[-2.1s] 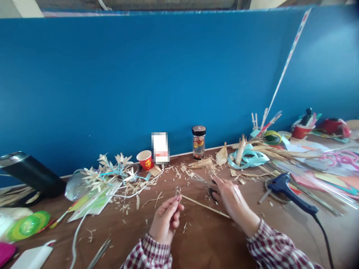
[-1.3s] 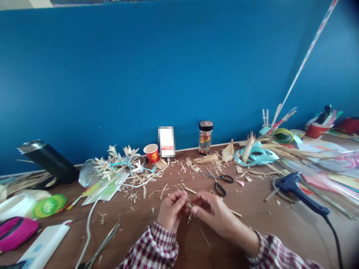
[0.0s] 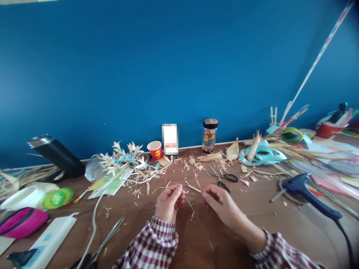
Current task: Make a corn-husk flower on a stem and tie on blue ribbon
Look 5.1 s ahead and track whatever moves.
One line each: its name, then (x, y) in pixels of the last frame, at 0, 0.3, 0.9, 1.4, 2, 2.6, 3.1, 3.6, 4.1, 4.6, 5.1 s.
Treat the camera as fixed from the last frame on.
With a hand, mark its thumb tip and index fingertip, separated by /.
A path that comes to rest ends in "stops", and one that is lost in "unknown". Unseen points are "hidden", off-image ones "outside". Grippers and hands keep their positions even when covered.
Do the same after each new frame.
thin wire stem: (196, 216) (199, 218) (196, 203) (197, 203) (204, 198) stops
left hand: (183, 186)/(181, 186) (186, 189)/(185, 189) (192, 192)/(190, 192) (193, 193)/(191, 193) (193, 193)/(191, 195) (196, 196)/(196, 194) (196, 196)/(195, 194) (192, 193)/(192, 194) (192, 193)/(193, 192) (192, 193)/(195, 196) (188, 194)/(191, 197)
right hand: (203, 193)/(204, 199) (213, 186)/(210, 183) (197, 207)/(198, 215) (198, 208)/(202, 217) (197, 207)/(201, 218) (197, 204)/(200, 216) (197, 206)/(197, 215) (196, 208)/(196, 217) (198, 205)/(198, 214) (197, 206)/(197, 215) (196, 208)/(198, 218)

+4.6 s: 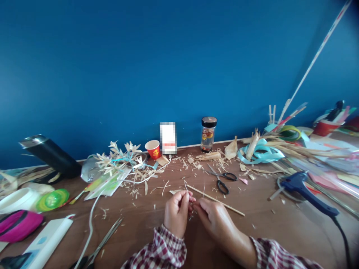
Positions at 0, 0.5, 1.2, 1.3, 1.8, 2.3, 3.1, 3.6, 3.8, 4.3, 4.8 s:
left hand: (190, 193)/(193, 196) (187, 194)/(189, 197) (188, 195)/(192, 198) (188, 196)/(191, 199) (192, 203)/(194, 213) (192, 196)/(193, 195) (179, 187)/(179, 192) (176, 201)/(176, 201) (180, 208)/(181, 210) (179, 210)/(178, 220) (169, 210)/(169, 216)
right hand: (196, 206)/(196, 215) (195, 208)/(197, 219) (195, 208)/(196, 216) (195, 207)/(196, 217) (204, 195)/(200, 198) (197, 207)/(196, 212) (195, 208)/(191, 212) (190, 221)/(188, 223) (191, 222)/(191, 227) (189, 232)/(186, 234) (194, 243)/(191, 243)

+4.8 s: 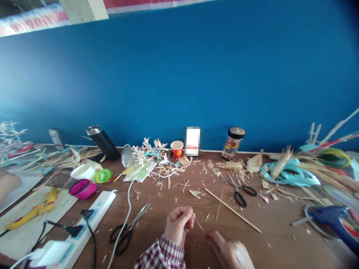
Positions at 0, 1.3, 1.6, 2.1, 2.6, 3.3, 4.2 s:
small corn-husk petal piece: (195, 194) (197, 191) (204, 191) (213, 190) (212, 202) (212, 199) (215, 199)
left hand: (192, 208)/(191, 213) (195, 193)/(194, 194) (205, 194)/(203, 195) (214, 194)/(211, 192) (215, 205)/(210, 202) (216, 206)/(212, 206) (215, 205)/(211, 202)
right hand: (212, 241)/(207, 239) (232, 197)/(232, 199) (221, 194)/(217, 188) (215, 191)/(213, 191) (216, 203)/(214, 202) (215, 202)/(214, 203) (228, 214)/(225, 204)

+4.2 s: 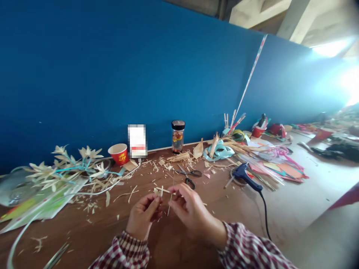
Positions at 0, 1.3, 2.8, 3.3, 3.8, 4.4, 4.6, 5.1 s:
blue hot glue gun: (243, 175) (254, 171) hidden (200, 175) (199, 180) (182, 196) (179, 196) (177, 198)
small corn-husk petal piece: (159, 191) (159, 192) (148, 187) (142, 185) (143, 186) (145, 188) (146, 188) (148, 187)
left hand: (162, 198)/(160, 199) (164, 199)/(160, 198) (153, 193)/(150, 193) (147, 190)/(144, 191) (146, 188)/(145, 189) (147, 191)/(146, 191) (147, 190)/(147, 192) (148, 191)/(149, 194)
right hand: (174, 202)/(171, 192) (258, 175)/(257, 172) unknown

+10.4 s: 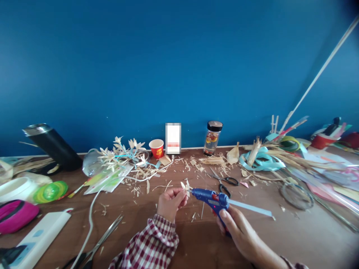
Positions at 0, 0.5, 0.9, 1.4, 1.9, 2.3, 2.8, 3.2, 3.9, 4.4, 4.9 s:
blue hot glue gun: (215, 203) (215, 203) (223, 204) (289, 197) (304, 206) (307, 208) stops
thin wire stem: (203, 209) (203, 209) (203, 209) (203, 209) (203, 209) (203, 209) (202, 199) (201, 199) (206, 190) stops
right hand: (220, 211)/(216, 219) (220, 211)/(217, 221) (229, 212)/(229, 228) (293, 210)/(295, 198) (308, 215)/(312, 206) (248, 195)/(244, 195) (206, 179)/(204, 179) (206, 187)/(205, 192) (196, 200)/(196, 208) stops

